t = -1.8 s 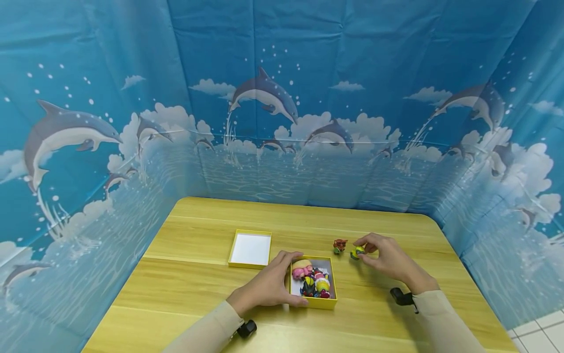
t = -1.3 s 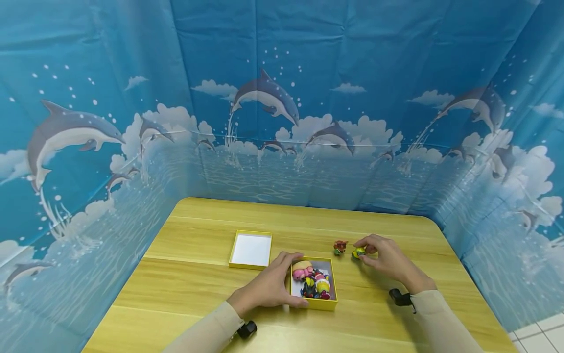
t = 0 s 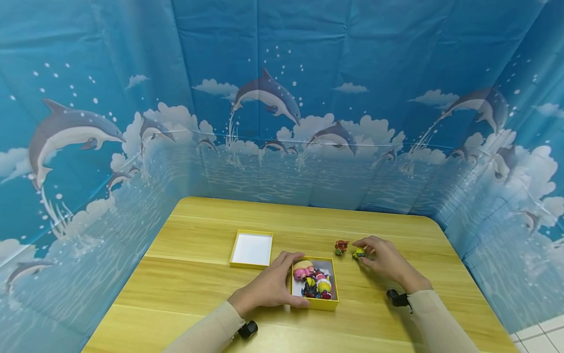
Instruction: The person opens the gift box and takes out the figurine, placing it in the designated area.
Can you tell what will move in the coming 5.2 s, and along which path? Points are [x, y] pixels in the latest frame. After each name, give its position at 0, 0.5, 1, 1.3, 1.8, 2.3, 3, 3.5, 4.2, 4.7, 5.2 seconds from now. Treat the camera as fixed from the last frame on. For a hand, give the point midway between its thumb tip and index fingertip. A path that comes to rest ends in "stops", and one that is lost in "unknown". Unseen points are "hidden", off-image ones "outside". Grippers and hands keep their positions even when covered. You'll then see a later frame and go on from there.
right hand: [364, 253] [365, 252] [366, 249] [366, 248] [364, 248] [356, 252] [342, 265] [331, 273] [323, 280] stops

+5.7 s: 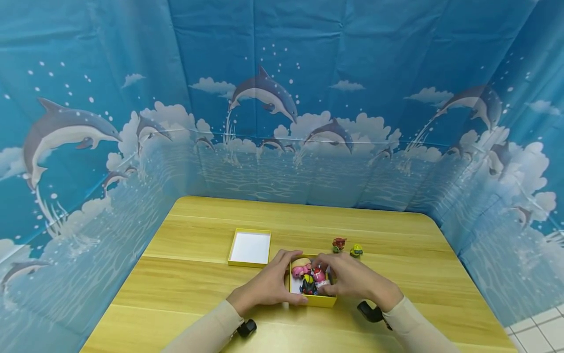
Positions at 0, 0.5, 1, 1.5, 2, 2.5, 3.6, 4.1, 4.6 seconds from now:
pink and white bear figurine: [320, 277] [320, 276] [320, 273] [319, 269] [317, 268] [319, 267] [342, 253] [355, 249] [364, 247]
right hand: [323, 280] [322, 278] [325, 273] [324, 271] [321, 272] [323, 270] [341, 256] [352, 250] [364, 243]

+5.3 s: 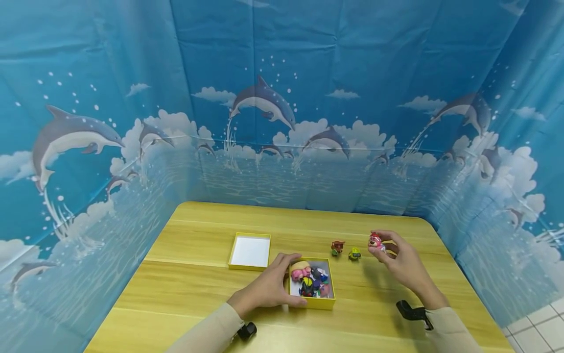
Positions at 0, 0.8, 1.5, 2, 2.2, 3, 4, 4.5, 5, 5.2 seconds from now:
right hand: [379, 241] [385, 245] [383, 249] [383, 249] [382, 249] [383, 246] [377, 244] [378, 244] [369, 243] [363, 244]

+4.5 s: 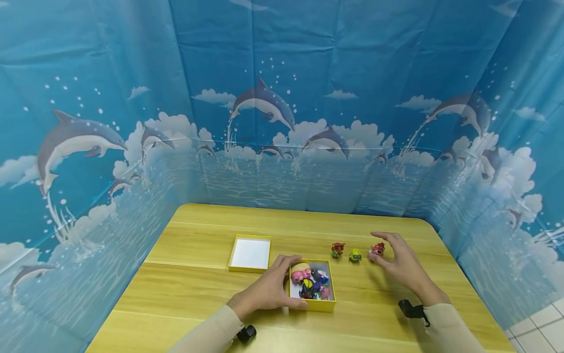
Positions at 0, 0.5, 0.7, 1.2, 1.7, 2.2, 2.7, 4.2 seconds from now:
right hand: [378, 244] [369, 244] [363, 245] [348, 253] [330, 269] [313, 284] [310, 291] [309, 289]

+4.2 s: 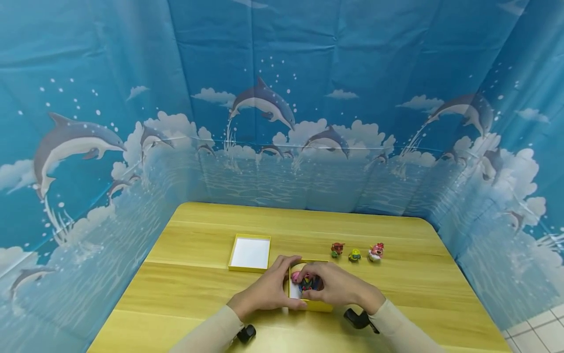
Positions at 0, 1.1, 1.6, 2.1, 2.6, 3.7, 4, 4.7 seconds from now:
black and yellow spiky figurine: [308, 283] [312, 281] [313, 280] [316, 276] [320, 272] [333, 266] [337, 266] [344, 268]
right hand: [309, 289] [312, 278] [314, 277] [319, 274] [323, 270] [338, 265] [341, 265] [348, 267]

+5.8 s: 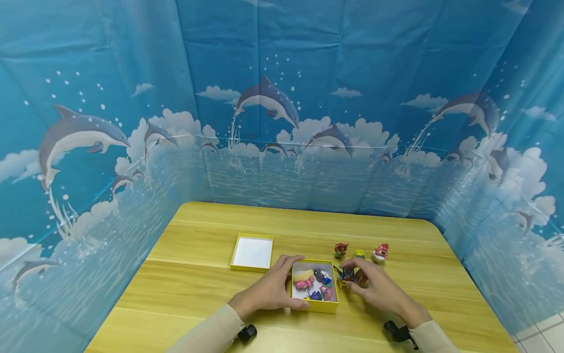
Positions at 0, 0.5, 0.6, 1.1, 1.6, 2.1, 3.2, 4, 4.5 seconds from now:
right hand: [352, 274] [350, 273] [350, 273] [349, 271] [349, 271] [351, 267] [331, 264] [320, 274] [316, 275]

